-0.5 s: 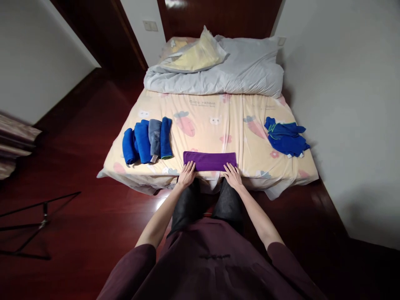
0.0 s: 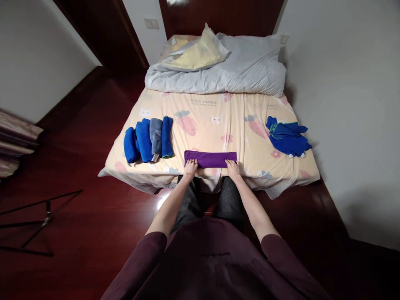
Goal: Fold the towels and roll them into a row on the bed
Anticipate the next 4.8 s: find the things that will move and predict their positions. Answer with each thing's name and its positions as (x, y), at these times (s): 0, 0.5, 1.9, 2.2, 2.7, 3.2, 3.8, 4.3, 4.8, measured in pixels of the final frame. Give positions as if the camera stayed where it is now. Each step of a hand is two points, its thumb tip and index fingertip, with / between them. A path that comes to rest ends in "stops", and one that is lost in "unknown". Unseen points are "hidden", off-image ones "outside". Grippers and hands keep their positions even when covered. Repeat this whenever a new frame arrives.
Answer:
left hand: (195, 165)/(198, 159) (193, 172)/(197, 169) (187, 161)/(186, 166) (188, 160)/(186, 165) (187, 161)/(185, 163) (183, 170)/(184, 170) (198, 166)/(199, 161) (197, 170)/(199, 164) (197, 167)/(197, 159)
right hand: (229, 166)/(224, 160) (232, 172)/(226, 167) (233, 161)/(233, 164) (233, 161)/(234, 164) (233, 163)/(232, 160) (237, 165)/(237, 159) (223, 166)/(225, 168) unknown

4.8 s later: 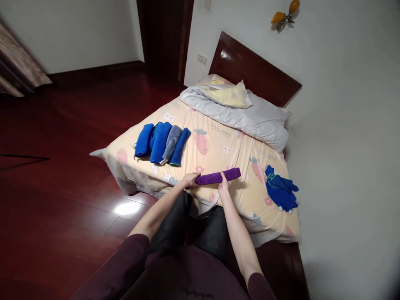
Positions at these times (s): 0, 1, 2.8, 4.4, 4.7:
purple towel: (216, 178) (179, 145) (167, 146) (170, 151) (170, 151)
blue towel with green trim: (276, 180) (276, 180) (276, 180) (276, 181) (270, 186)
left hand: (198, 187)/(200, 179) (178, 168)/(176, 163) (179, 179)/(183, 174) (185, 215)/(187, 214) (184, 215)/(187, 216)
right hand: (222, 171)/(223, 171) (165, 144)/(175, 141) (186, 187)/(194, 176) (278, 184)/(277, 183) unknown

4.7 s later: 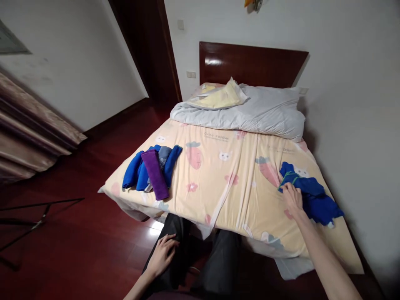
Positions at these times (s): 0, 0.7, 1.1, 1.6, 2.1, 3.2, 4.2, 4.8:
blue towel with green trim: (287, 193) (223, 269) outside outside outside (222, 217) (224, 221) (231, 161)
left hand: (174, 248)/(179, 248) (207, 248)/(210, 231) (183, 261)/(185, 258) (167, 251)/(174, 251) (168, 247)/(173, 246) (146, 157)/(153, 156) (170, 162)/(168, 159) (163, 140)/(169, 136)

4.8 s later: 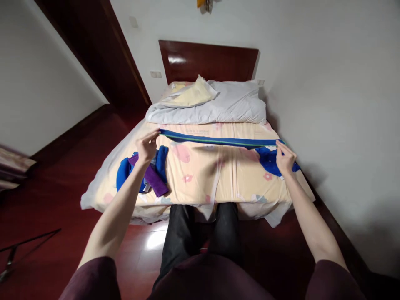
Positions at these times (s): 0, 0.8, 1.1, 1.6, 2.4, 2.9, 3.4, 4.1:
blue towel with green trim: (217, 141) (214, 170) (214, 171) (213, 170) (212, 170) (213, 171) (215, 171) (218, 171)
left hand: (158, 135)/(161, 132) (173, 191)/(176, 192) (172, 195)/(175, 197) (198, 180)/(199, 173) (198, 183)/(198, 174) (198, 182)/(198, 175) (215, 179)/(213, 172) (184, 179)/(183, 173)
right hand: (279, 147)/(274, 142) (257, 193)/(251, 190) (257, 196)/(253, 192) (216, 180)/(213, 172) (215, 180)/(216, 173) (243, 178)/(245, 172) stops

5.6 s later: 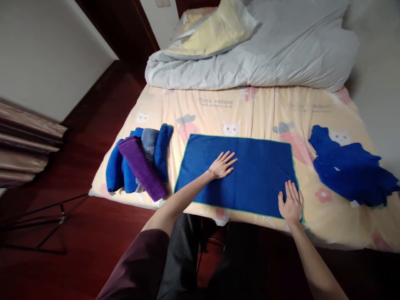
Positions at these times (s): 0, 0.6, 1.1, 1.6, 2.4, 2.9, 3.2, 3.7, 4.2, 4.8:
blue towel with green trim: (239, 173) (232, 171) (227, 171) (227, 171) (227, 171) (232, 175) (235, 179) (235, 182) stops
left hand: (234, 168)/(238, 159) (199, 145)/(197, 136) (200, 145)/(197, 135) (199, 145)/(197, 135) (200, 145)/(197, 135) (200, 147)/(196, 137) (196, 180)/(194, 168) (185, 222)/(183, 208) (186, 225)/(184, 212) (186, 227)/(183, 214)
right hand: (282, 193)/(287, 181) (283, 192)/(286, 181) (241, 159)/(242, 149) (263, 147)/(269, 140) (286, 194)/(292, 182) (290, 200)/(297, 188) (290, 200)/(296, 188) (297, 220)/(301, 209) (256, 234)/(258, 222) (234, 218)/(231, 213)

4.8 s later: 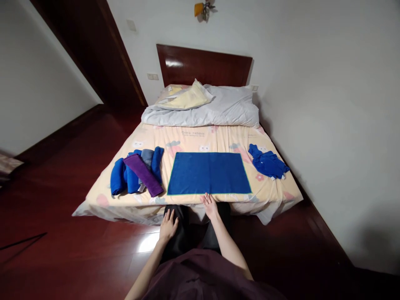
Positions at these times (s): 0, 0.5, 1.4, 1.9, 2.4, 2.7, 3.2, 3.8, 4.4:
blue towel with green trim: (209, 172) (210, 171) (209, 177) (210, 176) (214, 169) (221, 166) (211, 171) (210, 171) (205, 181)
left hand: (176, 217)/(173, 210) (189, 192)/(195, 190) (210, 152)/(211, 153) (211, 148)/(211, 147) (207, 138)/(208, 137) (197, 131)/(194, 132) (168, 145)/(170, 141) (163, 152)/(162, 148) (164, 162)/(164, 158)

